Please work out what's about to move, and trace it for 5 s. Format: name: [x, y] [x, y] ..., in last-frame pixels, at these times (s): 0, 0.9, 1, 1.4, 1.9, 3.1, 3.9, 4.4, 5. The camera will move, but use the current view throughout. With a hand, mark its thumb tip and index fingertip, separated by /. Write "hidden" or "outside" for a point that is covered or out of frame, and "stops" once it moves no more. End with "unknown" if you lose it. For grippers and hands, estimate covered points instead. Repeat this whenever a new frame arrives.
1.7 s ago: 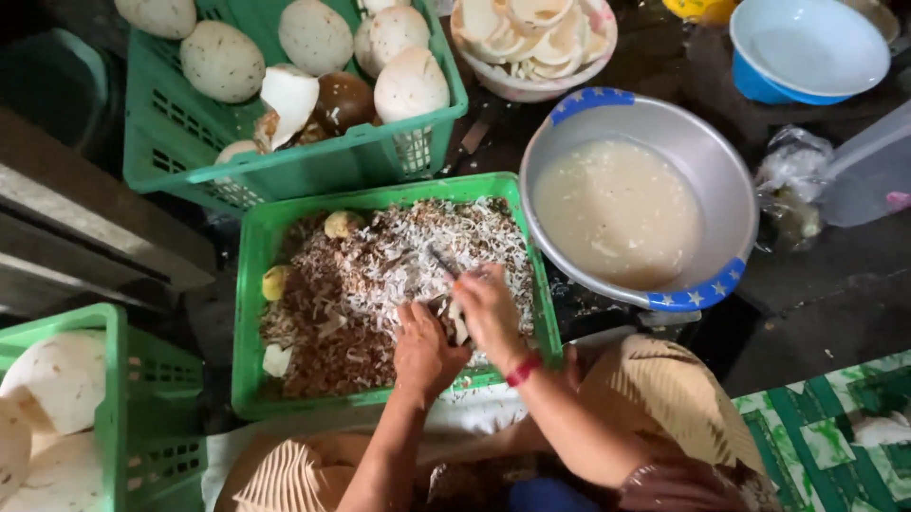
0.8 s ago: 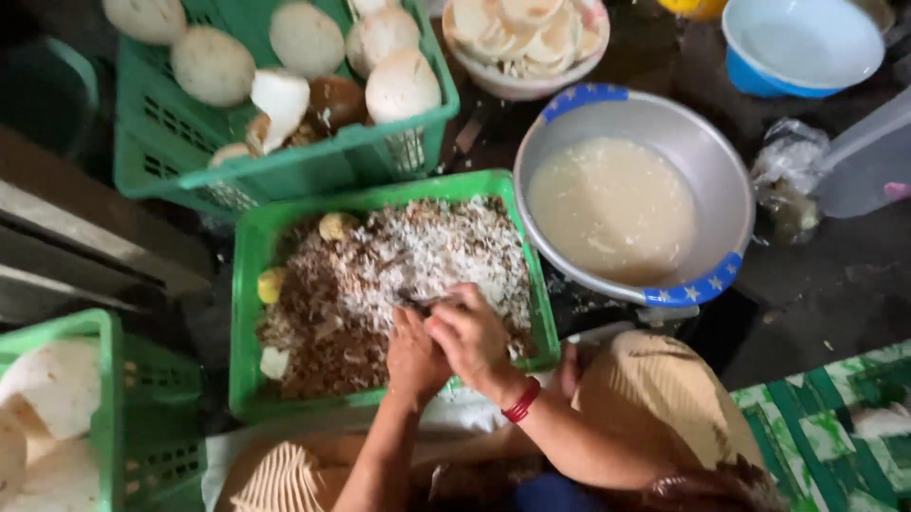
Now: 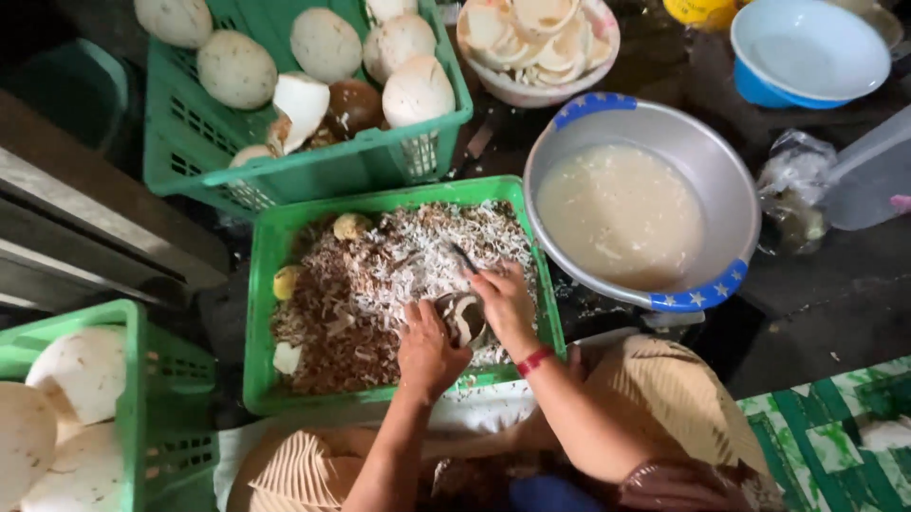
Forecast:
black-handled peeler knife: [467, 263] [478, 288] [469, 285] [486, 277] [496, 290] [464, 265] [473, 261] [467, 255] [477, 263]
curved coconut piece with brown skin: [455, 314] [436, 329] [437, 334] [452, 323] [463, 311] stops
left hand: [465, 357]/[431, 313] [426, 324]/[420, 301] [431, 339]/[427, 312] [471, 362]/[428, 304] [464, 346]/[456, 329] [488, 341]/[469, 316] [475, 333]/[463, 324] [474, 329]/[463, 317] [477, 340]/[453, 325]
right hand: [470, 278]/[476, 281] [473, 305]/[465, 294] [462, 303]/[461, 286] [474, 296]/[477, 283] [482, 296]/[487, 292] [472, 286]/[476, 280] [477, 284]/[480, 278] [472, 276]/[475, 275] [483, 275]/[486, 269]

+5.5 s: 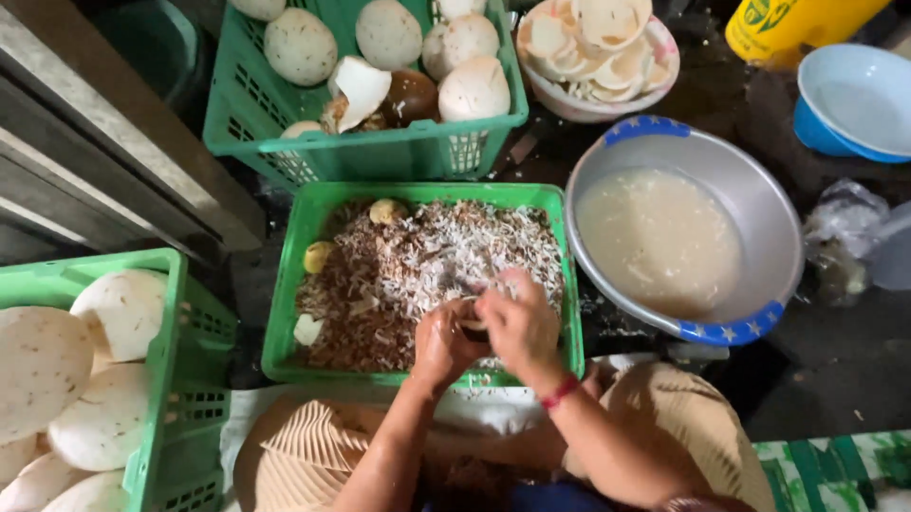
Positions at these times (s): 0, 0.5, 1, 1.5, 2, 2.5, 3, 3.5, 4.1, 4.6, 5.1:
black-handled peeler knife: [470, 289] [461, 298] [482, 279] [486, 263] [462, 291] [452, 292] [482, 276] [504, 265] [460, 299] [476, 294] [488, 270]
left hand: [494, 344]/[472, 327] [499, 347]/[478, 328] [494, 341]/[474, 326] [496, 339]/[467, 325] [475, 329]/[452, 323] [493, 342]/[465, 326] stops
right hand: [476, 300]/[480, 296] [484, 297]/[487, 301] [488, 292]/[493, 288] [477, 288]/[481, 293] [463, 295]/[469, 302] [470, 289]/[474, 298] [482, 292]/[484, 288] [504, 285]/[502, 287] [488, 297]/[490, 307] [491, 300]/[491, 305] [492, 288]/[494, 288]

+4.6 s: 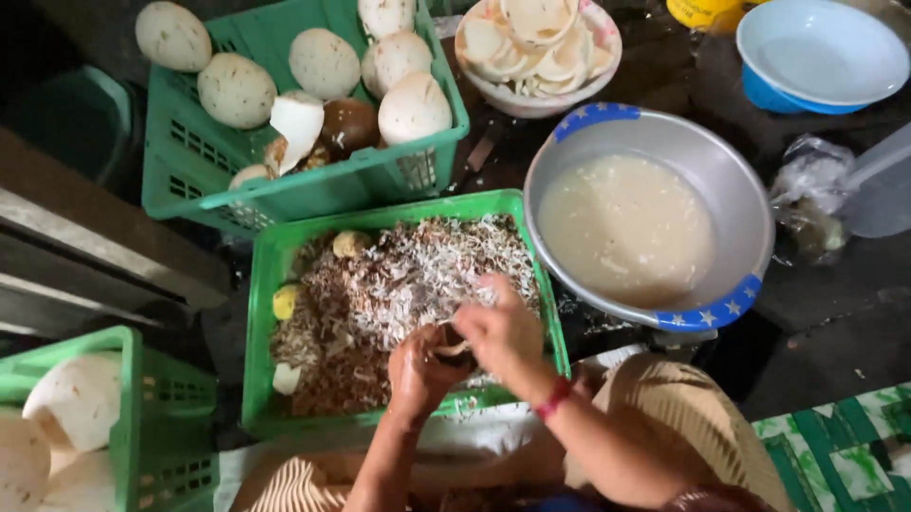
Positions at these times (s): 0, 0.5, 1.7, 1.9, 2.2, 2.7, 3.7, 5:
black-handled peeler knife: [448, 306] [457, 279] [423, 251] [360, 281] [421, 265] [349, 323] [382, 323] [385, 318]
curved coconut piece with brown skin: [450, 347] [457, 338] [264, 321] [264, 317] [250, 325] [244, 329] [221, 336] [269, 307]
left hand: [472, 359]/[450, 348] [474, 355]/[450, 341] [292, 314]/[272, 351] [288, 309]/[270, 347] [282, 307]/[261, 345] [274, 312]/[256, 346] [252, 320]/[235, 358] [308, 318]/[275, 338]
right hand: [464, 310]/[466, 314] [464, 297]/[467, 296] [414, 287]/[418, 258] [364, 297]/[354, 275] [411, 287]/[408, 263] [353, 330]/[353, 295] [411, 327]/[402, 311] [374, 328]/[376, 318]

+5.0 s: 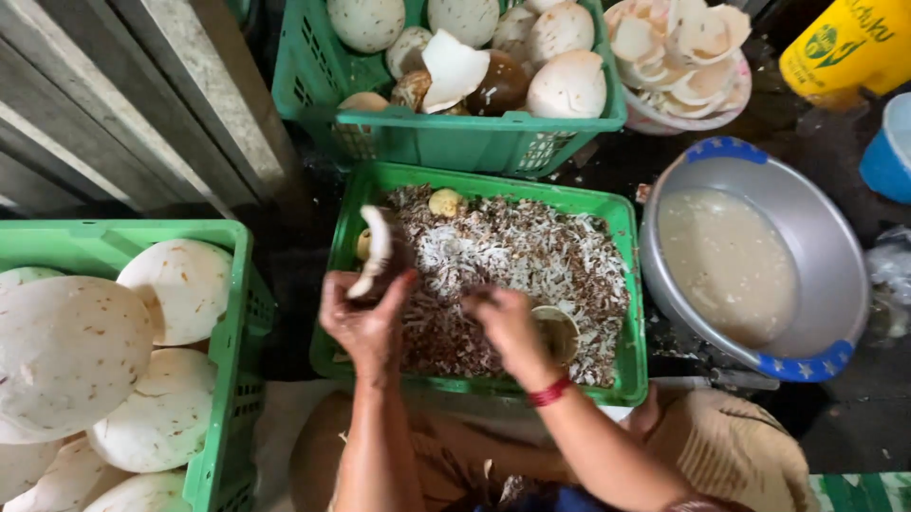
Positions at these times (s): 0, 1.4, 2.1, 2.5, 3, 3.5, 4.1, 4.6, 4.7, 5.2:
black-handled peeler knife: [477, 294] [539, 287] [571, 270] [515, 293] [519, 293] [562, 276] [546, 285] [563, 282] [526, 300] [523, 296]
curved coconut piece with brown skin: [379, 253] [526, 326] [548, 326] [525, 327] [530, 334] [547, 322] [525, 334] [536, 339] [522, 333] [529, 337]
left hand: [416, 275]/[375, 286] [554, 335]/[529, 313] [557, 344]/[536, 313] [553, 345]/[540, 320] [555, 352]/[542, 324] [550, 353]/[534, 322] [549, 348]/[525, 338] [551, 361]/[531, 343] [546, 354]/[526, 341] [555, 360]/[535, 342]
right hand: [466, 302]/[465, 293] [548, 290]/[546, 297] [565, 291]/[566, 292] [539, 289]/[548, 284] [546, 300]/[545, 298] [569, 295]/[568, 290] [562, 295]/[558, 304] [563, 301]/[562, 303] [549, 313]/[548, 313] [554, 305]/[552, 308]

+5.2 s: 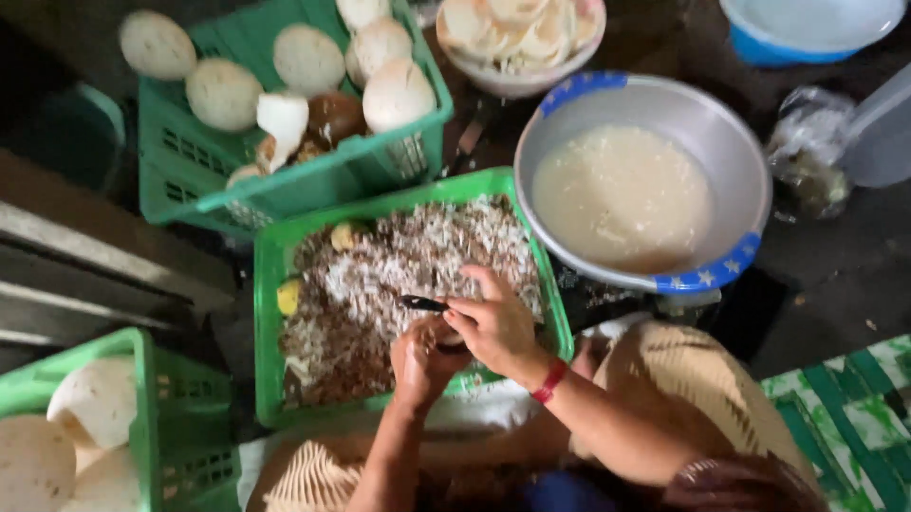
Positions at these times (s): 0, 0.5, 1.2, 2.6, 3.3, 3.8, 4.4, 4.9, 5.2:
black-handled peeler knife: [427, 304] [434, 300] [465, 269] [477, 270] [445, 287] [420, 308] [437, 280] [428, 295] [432, 298]
curved coconut piece with brown skin: [447, 340] [449, 338] [463, 330] [465, 326] [453, 321] [439, 326] [446, 319] [441, 328] [444, 330]
left hand: [478, 352]/[454, 342] [481, 355]/[453, 345] [482, 352]/[458, 334] [482, 348]/[457, 325] [480, 350]/[451, 322] [473, 342]/[448, 314] [440, 323]/[447, 314] [466, 344]/[451, 323] [465, 344]/[449, 326]
right hand: [459, 302]/[460, 306] [463, 300]/[460, 307] [473, 292]/[466, 295] [480, 290]/[487, 288] [462, 303]/[465, 303] [441, 303]/[445, 313] [447, 300]/[450, 304] [445, 311]/[448, 309] [451, 309]/[455, 308]

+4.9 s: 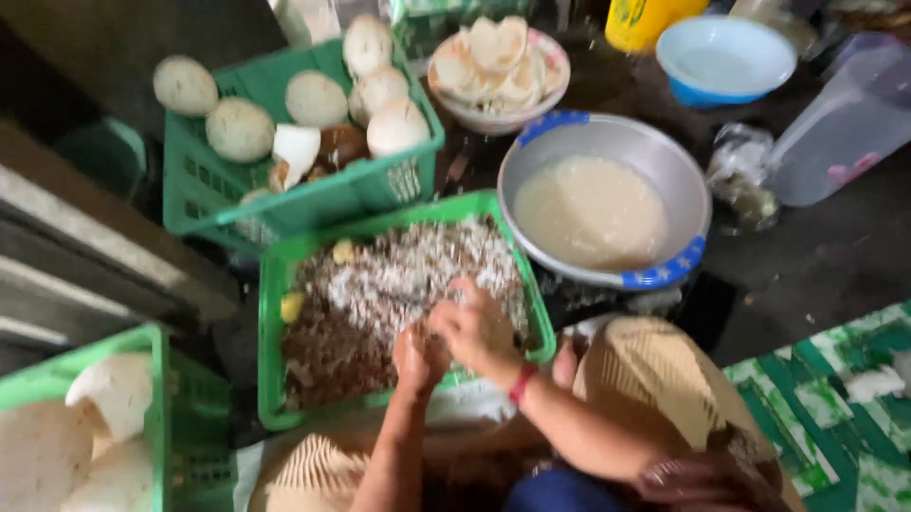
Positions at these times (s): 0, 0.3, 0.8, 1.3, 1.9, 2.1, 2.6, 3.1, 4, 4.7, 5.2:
black-handled peeler knife: [423, 299] [427, 301] [431, 299] [460, 281] [459, 276] [434, 285] [470, 273] [456, 272] [444, 286] [455, 289] [451, 315]
curved coconut piece with brown skin: [434, 333] [437, 334] [436, 334] [438, 325] [451, 319] [446, 324] [457, 322] [451, 323] [453, 331] [437, 326] [402, 318]
left hand: [458, 347]/[443, 329] [456, 345]/[441, 330] [461, 347]/[439, 331] [429, 306]/[417, 314] [466, 340]/[426, 316] [486, 344]/[431, 311] [474, 336]/[449, 305] [469, 336]/[446, 301] [470, 346]/[449, 315] [456, 354]/[430, 287] [434, 310]/[415, 306]
right hand: [439, 312]/[441, 311] [444, 311]/[447, 311] [451, 307]/[451, 314] [461, 285]/[459, 284] [460, 284]/[460, 282] [446, 299]/[448, 295] [459, 293]/[461, 289] [451, 292]/[457, 293] [456, 305]/[455, 302] [455, 313]/[458, 277] [437, 324]/[437, 314]

